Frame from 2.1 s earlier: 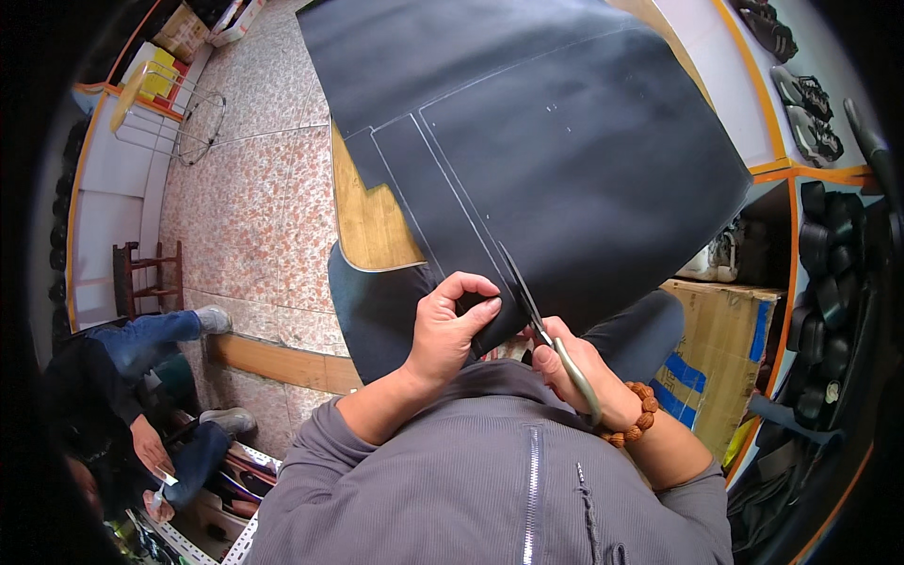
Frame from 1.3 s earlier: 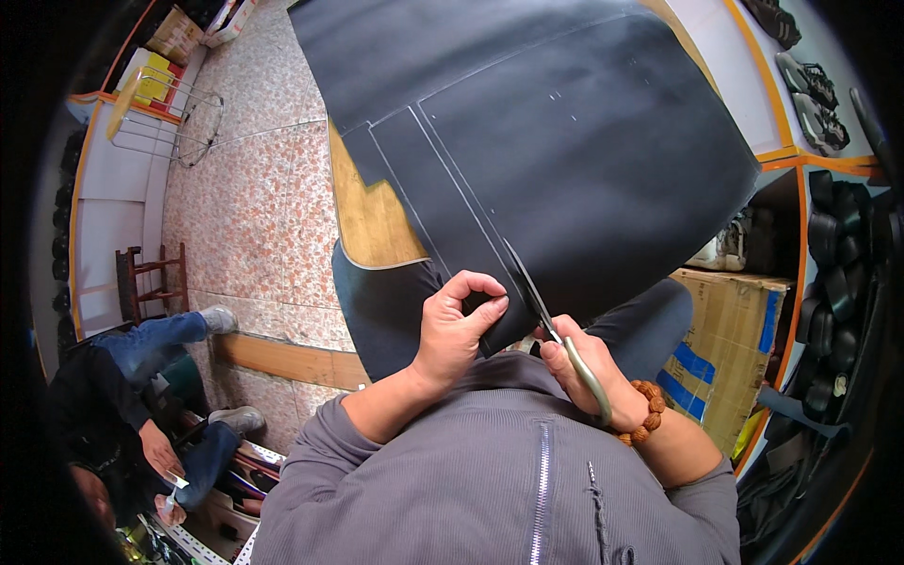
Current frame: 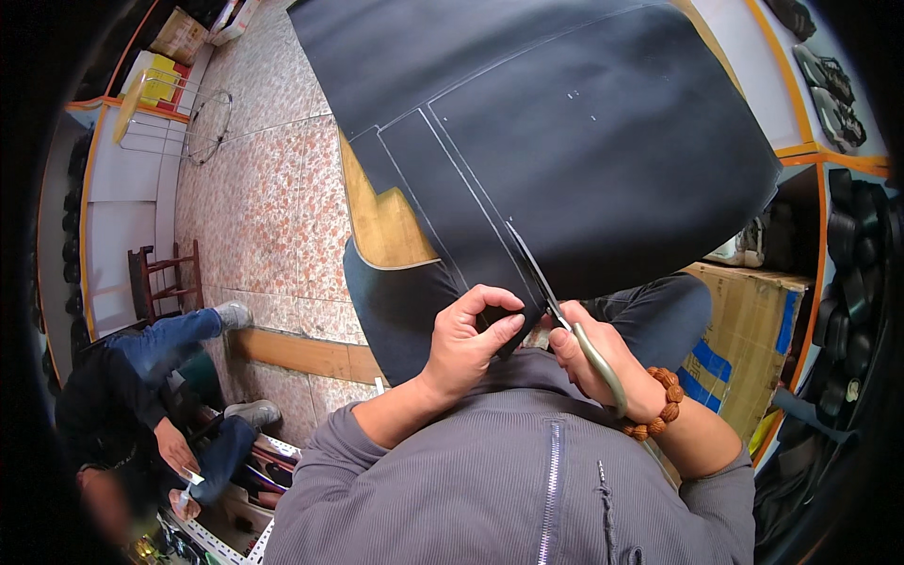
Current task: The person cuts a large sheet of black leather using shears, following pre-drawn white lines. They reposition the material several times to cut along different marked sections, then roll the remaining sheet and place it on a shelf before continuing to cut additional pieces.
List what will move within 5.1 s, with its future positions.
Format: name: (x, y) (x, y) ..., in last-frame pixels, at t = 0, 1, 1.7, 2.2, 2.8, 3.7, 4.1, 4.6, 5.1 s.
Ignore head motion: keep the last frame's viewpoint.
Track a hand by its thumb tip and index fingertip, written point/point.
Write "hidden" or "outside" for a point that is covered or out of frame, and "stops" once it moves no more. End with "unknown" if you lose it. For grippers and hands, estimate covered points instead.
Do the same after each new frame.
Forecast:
large black leather sheet: (534, 130) (531, 133) (520, 129) (518, 129) (517, 129) (500, 130) stops
shears with green and red handles: (562, 318) (562, 321) (549, 301) (551, 305) (559, 317) (542, 305) (544, 311) (548, 316) (555, 327)
left hand: (518, 316)/(513, 297) (491, 288)/(487, 273) (491, 297)/(485, 285) unknown
right hand: (548, 334)/(554, 329) (546, 342)/(552, 337) (532, 319)/(543, 311) (532, 322)/(541, 311) (538, 338)/(549, 324) (525, 320)/(538, 310) (526, 328)/(540, 319) (529, 337)/(540, 322) (536, 353)/(550, 328)

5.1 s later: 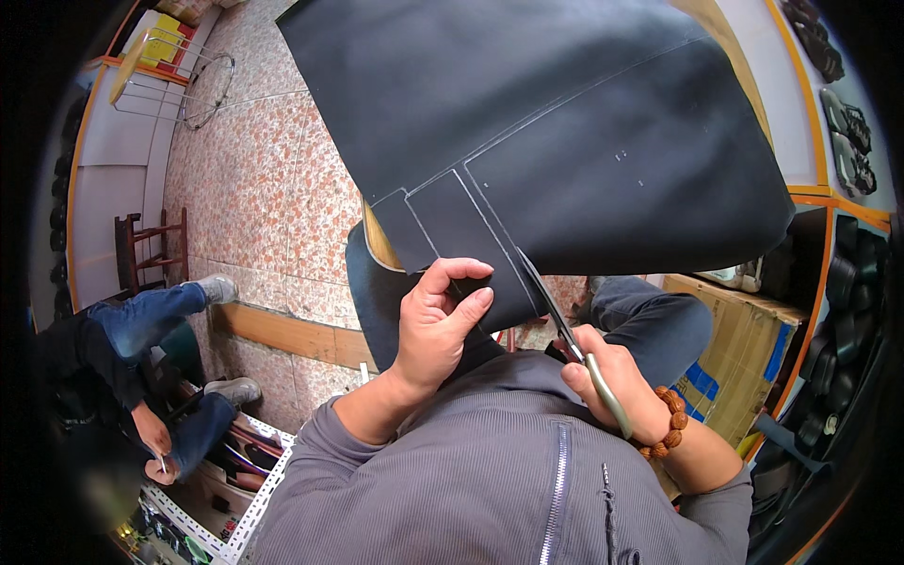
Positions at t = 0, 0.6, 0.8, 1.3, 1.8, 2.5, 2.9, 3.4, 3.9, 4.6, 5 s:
large black leather sheet: (540, 136) (534, 138) (535, 138) (534, 138) (532, 138) (520, 133) (520, 118) (519, 117) (517, 117) (516, 118) (535, 110)
shears with green and red handles: (573, 346) (556, 320) (558, 321) (561, 326) (564, 330) (547, 305) (547, 307) (550, 312) (535, 293) (536, 294) (537, 301)
right hand: (555, 372)/(567, 345) (540, 336)/(548, 326) (541, 338)/(551, 328) (542, 344)/(552, 332) (544, 353)/(554, 336) (531, 323)/(543, 318) (531, 326)/(540, 318) (531, 333)/(541, 323) (516, 313)/(531, 296) (515, 313)/(532, 301) (514, 321)/(529, 304)

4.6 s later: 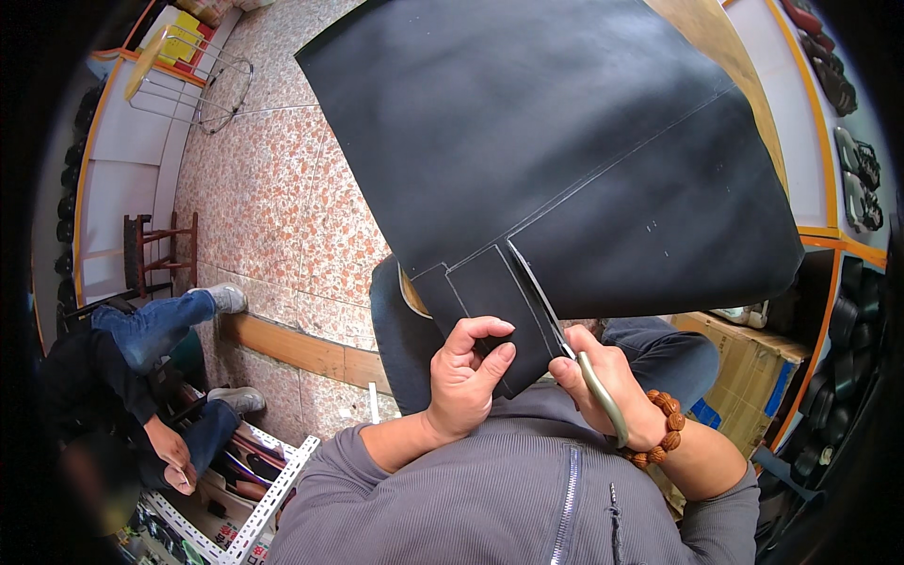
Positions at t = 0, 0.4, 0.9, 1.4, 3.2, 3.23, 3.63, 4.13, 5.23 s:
large black leather sheet: (557, 172) (574, 163) (618, 145) (626, 143) (637, 156) (637, 157) (636, 152) (622, 154) (598, 155)
shears with green and red handles: (565, 346) (564, 351) (548, 344) (549, 340) (542, 340) (542, 341) (549, 336) (547, 335) (559, 340)
left hand: (512, 348)/(506, 326) (508, 350)/(502, 329) (501, 349)/(489, 327) (500, 348)/(487, 327) (485, 337)/(479, 318) (484, 336)/(478, 317) (488, 336)/(479, 315) (494, 338)/(488, 318) (505, 338)/(500, 318)
right hand: (546, 367)/(559, 351) (542, 371)/(555, 352) (536, 364)/(555, 350) stops

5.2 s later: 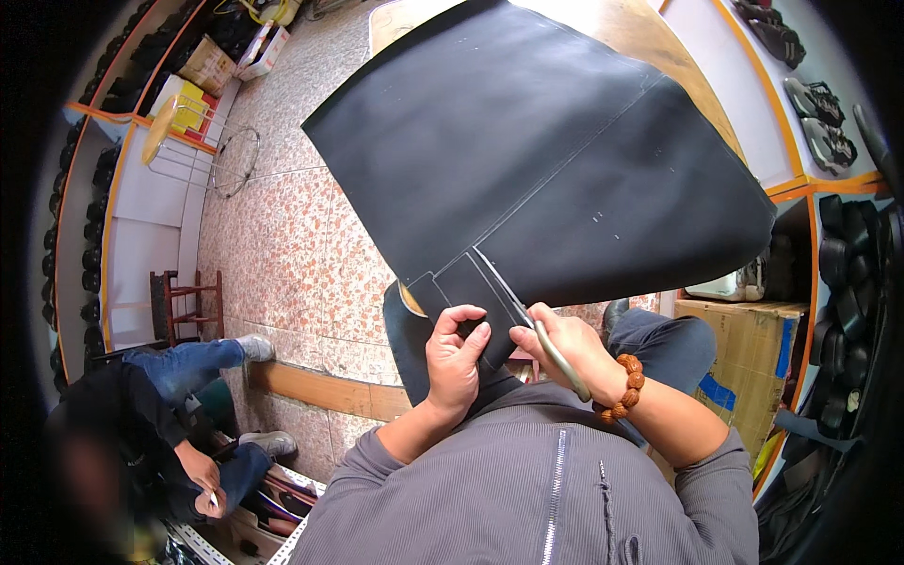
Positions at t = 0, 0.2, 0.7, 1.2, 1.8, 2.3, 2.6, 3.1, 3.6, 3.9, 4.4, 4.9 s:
large black leather sheet: (534, 167) (530, 165) (524, 164) (522, 161) (499, 164) (461, 169) (471, 153) (453, 137) (445, 135) stops
shears with green and red handles: (531, 322) (530, 320) (531, 321) (535, 322) (528, 273) (521, 255) (520, 234) (506, 210) (515, 211) (510, 212) (512, 216) (515, 220)
left hand: (485, 325)/(479, 310) (487, 326)/(480, 311) (488, 327)/(481, 312) (487, 326)/(481, 312) (484, 337)/(462, 301) (436, 307)/(403, 270) (433, 264)/(389, 221) (412, 251)/(385, 197) (413, 254)/(391, 199) (414, 255)/(390, 200) stops
right hand: (510, 337)/(532, 326) (510, 336)/(533, 325) (511, 331)/(527, 332) (517, 334)/(529, 333) (529, 267)/(534, 298) (520, 255)/(520, 277) (522, 228)/(519, 259) (505, 216)/(520, 230) (518, 233)/(526, 220) (508, 225)/(520, 228) (512, 238)/(520, 231) (518, 251)/(523, 227)

